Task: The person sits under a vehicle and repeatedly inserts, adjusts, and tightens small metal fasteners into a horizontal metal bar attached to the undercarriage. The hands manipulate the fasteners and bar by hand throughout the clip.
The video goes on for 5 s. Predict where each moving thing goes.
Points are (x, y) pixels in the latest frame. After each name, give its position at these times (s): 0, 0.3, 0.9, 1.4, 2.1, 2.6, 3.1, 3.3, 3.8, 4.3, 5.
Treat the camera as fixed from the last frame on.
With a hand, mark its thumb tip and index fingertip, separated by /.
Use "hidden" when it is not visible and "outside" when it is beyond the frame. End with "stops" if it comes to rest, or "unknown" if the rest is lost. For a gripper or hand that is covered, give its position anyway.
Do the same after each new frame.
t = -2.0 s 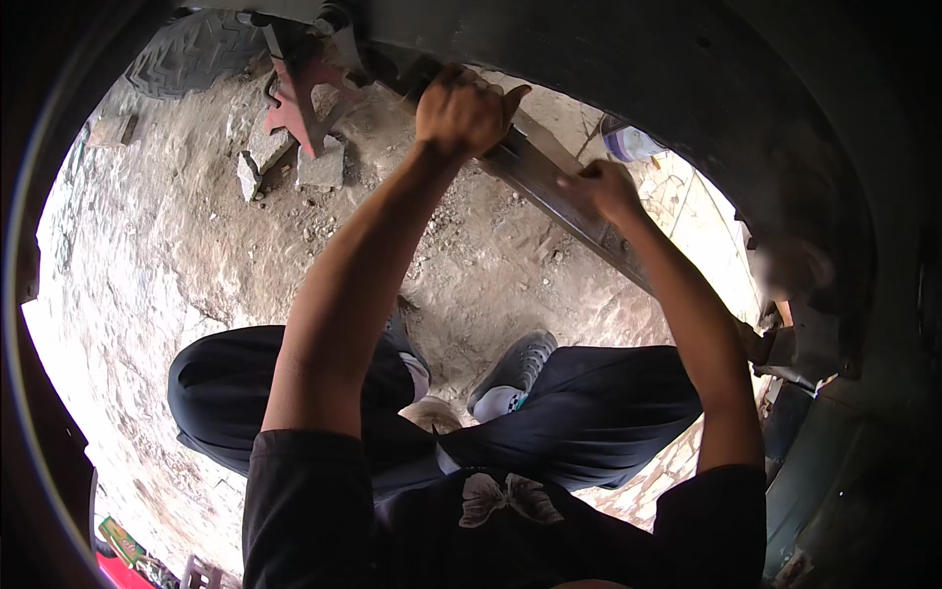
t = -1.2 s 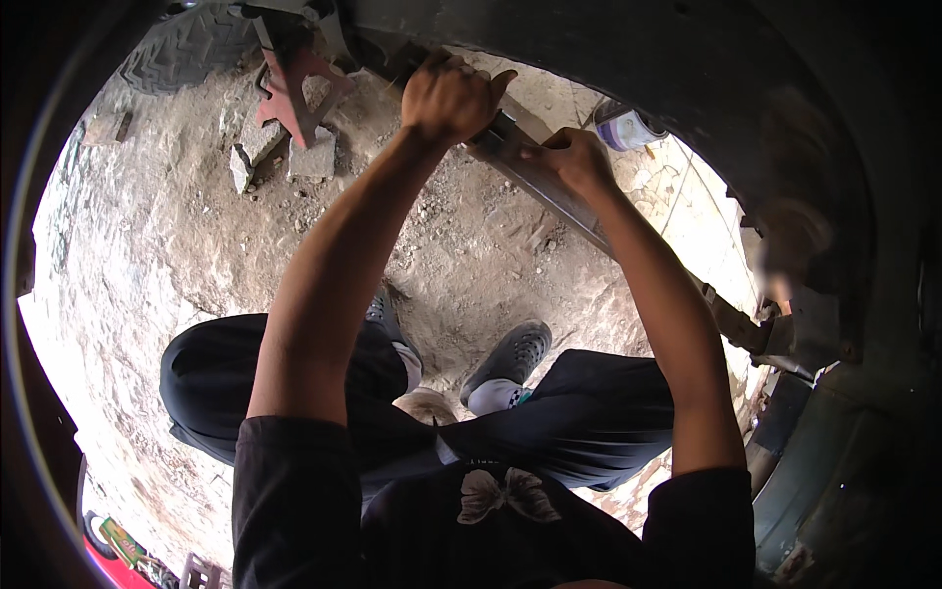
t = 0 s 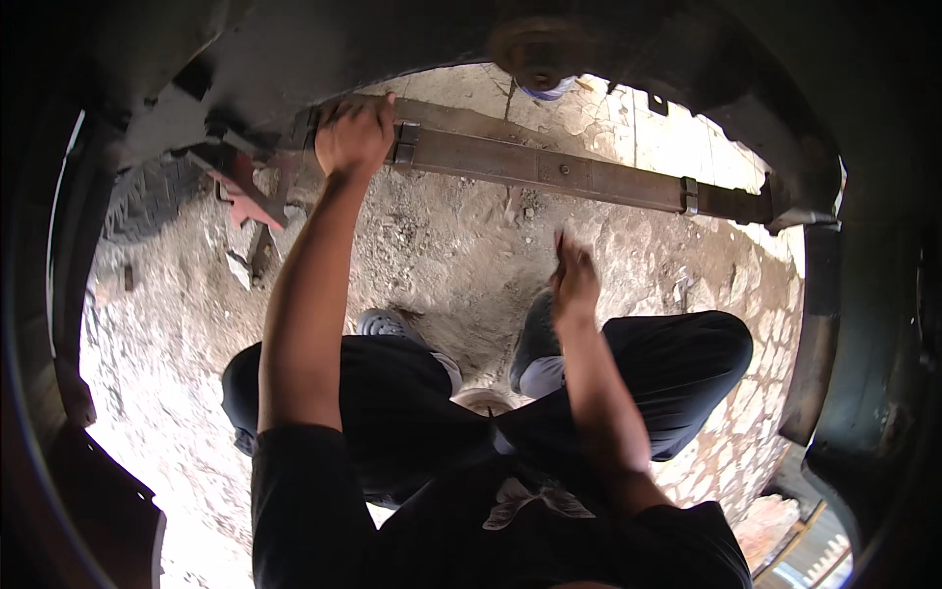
small folded piece of reddish-brown sandpaper: (559, 240) (504, 253) (475, 255) (467, 254) (415, 271) (416, 275) (423, 273) (415, 269) (410, 276) (425, 253) (433, 264)
left hand: (387, 96)/(372, 116) (389, 110)/(373, 104) (446, 245)/(438, 233) (468, 256)/(461, 236) (401, 267)/(409, 254) (405, 268)/(409, 255) (406, 271)/(411, 259) (410, 275)/(409, 265) (397, 266)/(399, 263) (420, 253)/(419, 256) (425, 259)/(424, 257)
right hand: (566, 239)/(558, 244) (511, 263)/(508, 260) (494, 261)/(475, 261) (483, 259)/(459, 267) (423, 268)/(430, 252) (428, 269)/(437, 257) (436, 263)/(441, 256) (427, 272)/(424, 268) (415, 282)/(410, 265) (442, 276)/(433, 254) (441, 274)/(438, 255)

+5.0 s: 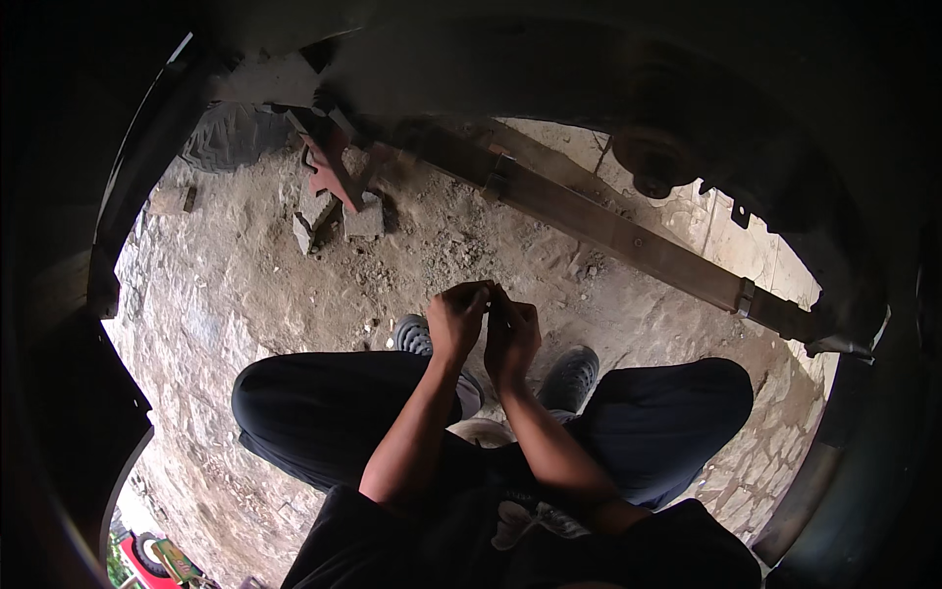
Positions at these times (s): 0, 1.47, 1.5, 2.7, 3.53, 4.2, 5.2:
small folded piece of reddish-brown sandpaper: (490, 294) (552, 184) (550, 168) (544, 165) (545, 236) (559, 328) hidden
left hand: (484, 287)/(483, 285) (475, 269)/(474, 272) (477, 270)/(477, 274) (466, 263)/(489, 280) (482, 265)/(503, 283) (496, 269)/(510, 283) (545, 258)/(547, 257)
right hand: (495, 306)/(497, 287) (552, 194)/(548, 182) (554, 177)/(550, 165) (547, 176)/(544, 166) (546, 243)/(540, 231) (560, 330)/(561, 322) (569, 251)/(568, 245)

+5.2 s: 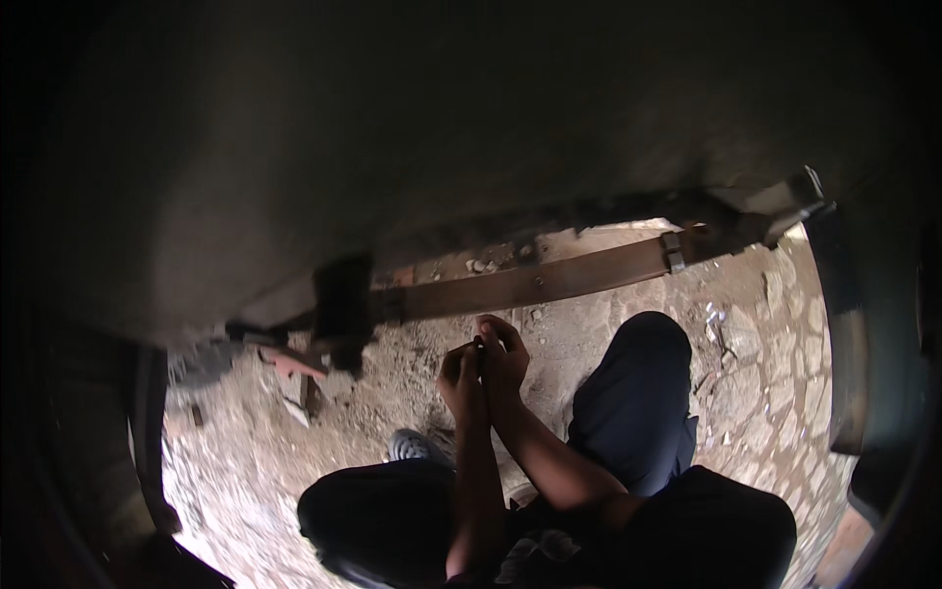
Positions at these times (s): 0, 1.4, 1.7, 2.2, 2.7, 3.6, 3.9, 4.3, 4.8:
small folded piece of reddish-brown sandpaper: hidden hidden hidden hidden (466, 303) (448, 293) hidden hidden hidden
left hand: (470, 339)/(475, 335) (452, 329)/(470, 327) (430, 337)/(441, 333) (437, 329)/(447, 322) (461, 307)/(470, 311) (449, 292)/(449, 306) (447, 283)/(447, 304) (427, 288)/(428, 315) (430, 291)/(433, 305)
right hand: (489, 319)/(489, 313) (495, 290)/(500, 302) (496, 287)/(495, 305) (477, 289)/(476, 311) (466, 303)/(475, 317) (565, 304)/(579, 300) (591, 277)/(594, 272) (524, 242)/(532, 251) (515, 247)/(524, 254)

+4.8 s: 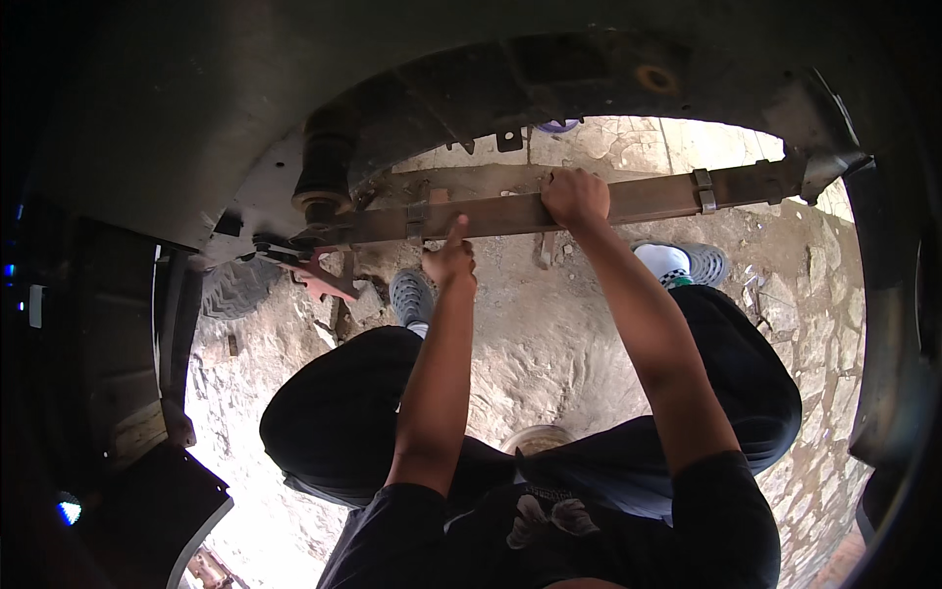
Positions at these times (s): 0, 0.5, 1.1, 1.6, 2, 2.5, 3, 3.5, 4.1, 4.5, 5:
small folded piece of reddish-brown sandpaper: hidden hidden hidden hidden hidden hidden (565, 252) (513, 275) (580, 245) (572, 219) (562, 214)
left hand: (462, 218)/(466, 234) (512, 216)/(508, 232) (508, 218)/(505, 228) (506, 210)/(501, 224) (510, 211)/(497, 217) (495, 221)/(463, 236) (560, 256)/(550, 263) (514, 276)/(517, 274) (479, 218)/(475, 217) (439, 188)/(434, 185) (437, 185)/(431, 199)
right hand: (548, 181)/(559, 190) (557, 176)/(565, 188) (551, 176)/(564, 189) (553, 172)/(567, 184) (554, 177)/(571, 190) (553, 171)/(568, 184) (549, 175)/(566, 188) (567, 225)/(569, 215) (587, 240)/(586, 238) (553, 233)/(557, 235) (547, 223)/(559, 228)

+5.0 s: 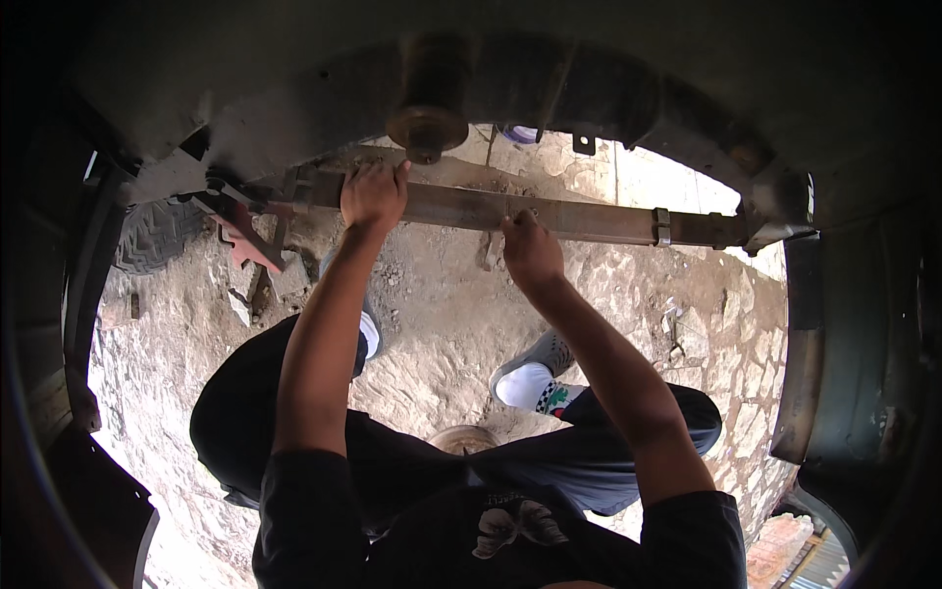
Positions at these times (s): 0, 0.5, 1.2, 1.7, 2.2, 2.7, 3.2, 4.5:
small folded piece of reddish-brown sandpaper: (520, 218) (504, 285) hidden hidden hidden (524, 293) (527, 219) (517, 208)
left hand: (403, 162)/(388, 176) (400, 170)/(390, 178) (406, 180)/(394, 175) (406, 169)/(392, 183) (408, 161)/(391, 177) (407, 179)/(392, 173) (409, 169)/(393, 181) (401, 164)/(390, 170)
right hand: (505, 224)/(513, 231) (509, 288)/(504, 284) (524, 220)/(517, 213) (521, 214)/(511, 208) (519, 217)/(512, 217) (528, 294)/(523, 291) (527, 231)/(520, 223) (514, 223)/(512, 224)

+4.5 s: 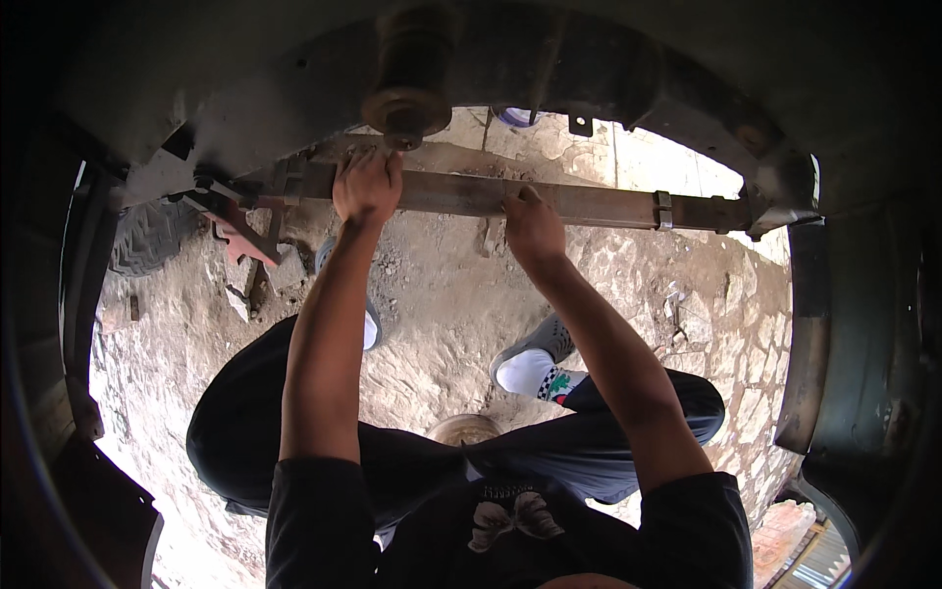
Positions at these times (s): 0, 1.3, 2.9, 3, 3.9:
small folded piece of reddish-brown sandpaper: (518, 193) (461, 304) hidden hidden hidden
left hand: (397, 151)/(386, 157) (456, 299)/(462, 298) (426, 283)/(402, 254) (426, 286)/(404, 257) (427, 274)/(432, 261)
right hand: (514, 208)/(513, 209) (465, 299)/(459, 303) (464, 209)/(430, 223) (462, 209)/(426, 223) (463, 204)/(451, 229)

